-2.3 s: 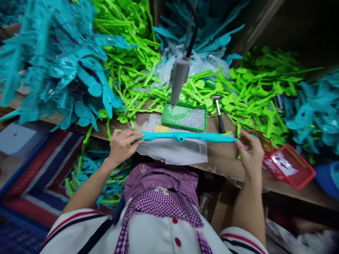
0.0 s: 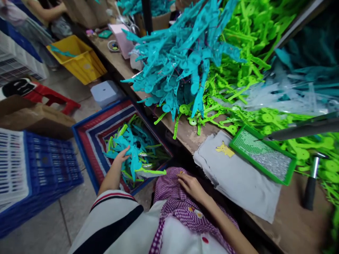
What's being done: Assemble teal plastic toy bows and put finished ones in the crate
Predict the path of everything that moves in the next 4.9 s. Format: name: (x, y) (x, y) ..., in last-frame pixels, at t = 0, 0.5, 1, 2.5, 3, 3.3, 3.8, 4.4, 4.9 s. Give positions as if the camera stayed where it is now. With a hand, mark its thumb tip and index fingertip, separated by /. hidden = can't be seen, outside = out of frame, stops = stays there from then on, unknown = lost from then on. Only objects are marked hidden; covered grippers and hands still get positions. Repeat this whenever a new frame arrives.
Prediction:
teal bow half shell: hidden hidden hidden outside (209, 115) (216, 138) (268, 167) (276, 172) (273, 183)
right hand: (179, 180)/(174, 176) (189, 184)/(185, 182) (187, 182)/(183, 179) (218, 189)/(211, 184) (233, 179)/(227, 168) (263, 151)/(249, 143) (278, 167)/(271, 165) (286, 178)/(281, 174) (295, 196)/(276, 184)

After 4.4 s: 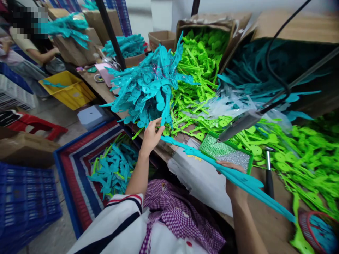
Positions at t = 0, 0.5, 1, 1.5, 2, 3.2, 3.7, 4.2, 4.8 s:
teal bow half shell: (220, 167) (220, 177) (205, 162) (202, 157) (206, 156) (196, 150) (190, 126) (174, 136) (174, 136)
teal bow half with springs: hidden hidden hidden hidden hidden (163, 88) (174, 93) (176, 96) (173, 64)
left hand: (166, 128)/(164, 119) (176, 112)/(170, 106) (172, 106)/(174, 104) (170, 107)/(173, 105) (173, 112)/(176, 111) (160, 86)/(162, 89) (177, 111)/(170, 112) (180, 115)/(177, 114) (161, 77)/(159, 73)
right hand: (225, 171)/(223, 168) (230, 184)/(221, 178) (213, 165)/(209, 161) (206, 159)/(202, 153) (209, 156)/(205, 154) (203, 149)/(200, 153) (198, 121)/(198, 125) unknown

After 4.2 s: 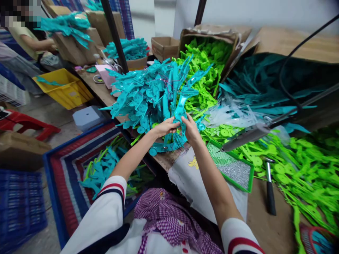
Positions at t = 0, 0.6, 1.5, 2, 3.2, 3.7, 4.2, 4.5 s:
teal bow half with springs: (181, 104) (178, 72) (180, 71) (204, 68) (212, 154) (198, 162) (194, 146) (207, 170)
thin dark red string: hidden hidden (160, 72) (167, 82) (217, 198) hidden hidden hidden
left hand: (184, 123)/(180, 122) (166, 84)/(163, 80) (153, 50)/(149, 52) (155, 93)/(154, 93) (216, 200)/(209, 200) (183, 102)/(186, 109) (208, 46)/(203, 57) (181, 144)/(184, 148)

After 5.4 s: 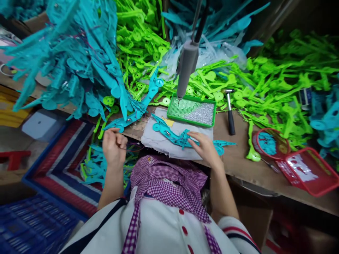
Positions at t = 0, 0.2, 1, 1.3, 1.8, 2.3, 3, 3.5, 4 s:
teal bow half with springs: (185, 140) (185, 140) (196, 147) (198, 148) (198, 146) (233, 161) (190, 138) (191, 139) (187, 136)
thin dark red string: (135, 138) (124, 141) hidden hidden hidden hidden hidden hidden hidden
left hand: (110, 128)/(116, 132) (65, 132)/(78, 133) (118, 119)/(120, 121) (116, 102)/(118, 104) (177, 148)/(182, 138) (190, 180)/(195, 164) (158, 140)/(158, 131) (163, 141)/(163, 140) (162, 131)/(163, 131)
right hand: (190, 139)/(186, 133) (182, 116)/(178, 109) (194, 149)/(193, 146) (196, 149)/(195, 149) (190, 164)/(188, 162) (223, 166)/(223, 163) (199, 145)/(201, 133) (200, 144)/(202, 135) (176, 135)/(176, 125)

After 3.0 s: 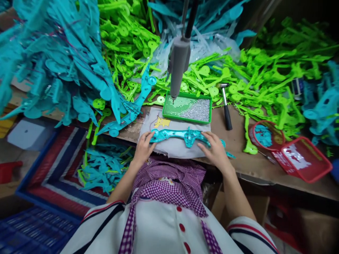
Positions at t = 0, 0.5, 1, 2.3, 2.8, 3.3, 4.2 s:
left hand: (156, 142)/(156, 133) (161, 142)/(161, 141) (160, 132)/(160, 132) (138, 61)/(141, 55) (144, 55)/(143, 55) (144, 29)/(139, 32) (133, 29)/(133, 34)
right hand: (199, 143)/(199, 131) (200, 142)/(200, 132) (174, 135)/(173, 124) (182, 143)/(183, 134) (181, 143)/(182, 131) (181, 143)/(183, 130) (181, 143)/(182, 133)

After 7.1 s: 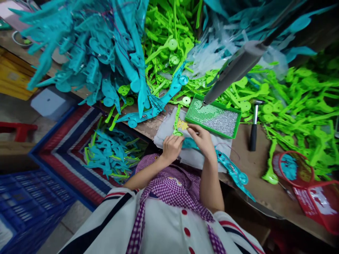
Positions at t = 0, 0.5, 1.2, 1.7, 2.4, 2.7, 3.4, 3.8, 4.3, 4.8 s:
green plastic lever arm: (177, 123) (176, 124) (174, 126) (174, 125) (174, 125) (174, 125) (174, 125) (174, 125) (174, 125) (169, 130)
thin dark red string: hidden hidden hidden hidden (241, 155) (230, 138) (180, 148) (173, 138) (170, 122) (173, 127)
left hand: (183, 139)/(185, 141) (173, 144)/(172, 135) (172, 143)/(169, 134) (170, 142)/(168, 136) (220, 156)/(219, 155) (210, 132)/(208, 131) (173, 145)/(172, 148) (171, 137)/(170, 141) (169, 121)/(166, 116) (178, 142)/(177, 137)
right hand: (184, 127)/(183, 123) (175, 139)/(176, 128) (180, 141)/(178, 124) (195, 143)/(193, 135) (253, 159)/(249, 155) (262, 162)/(259, 156) (176, 150)/(172, 150) (169, 144)/(167, 138) (171, 124)/(175, 127) (172, 120)/(173, 122)

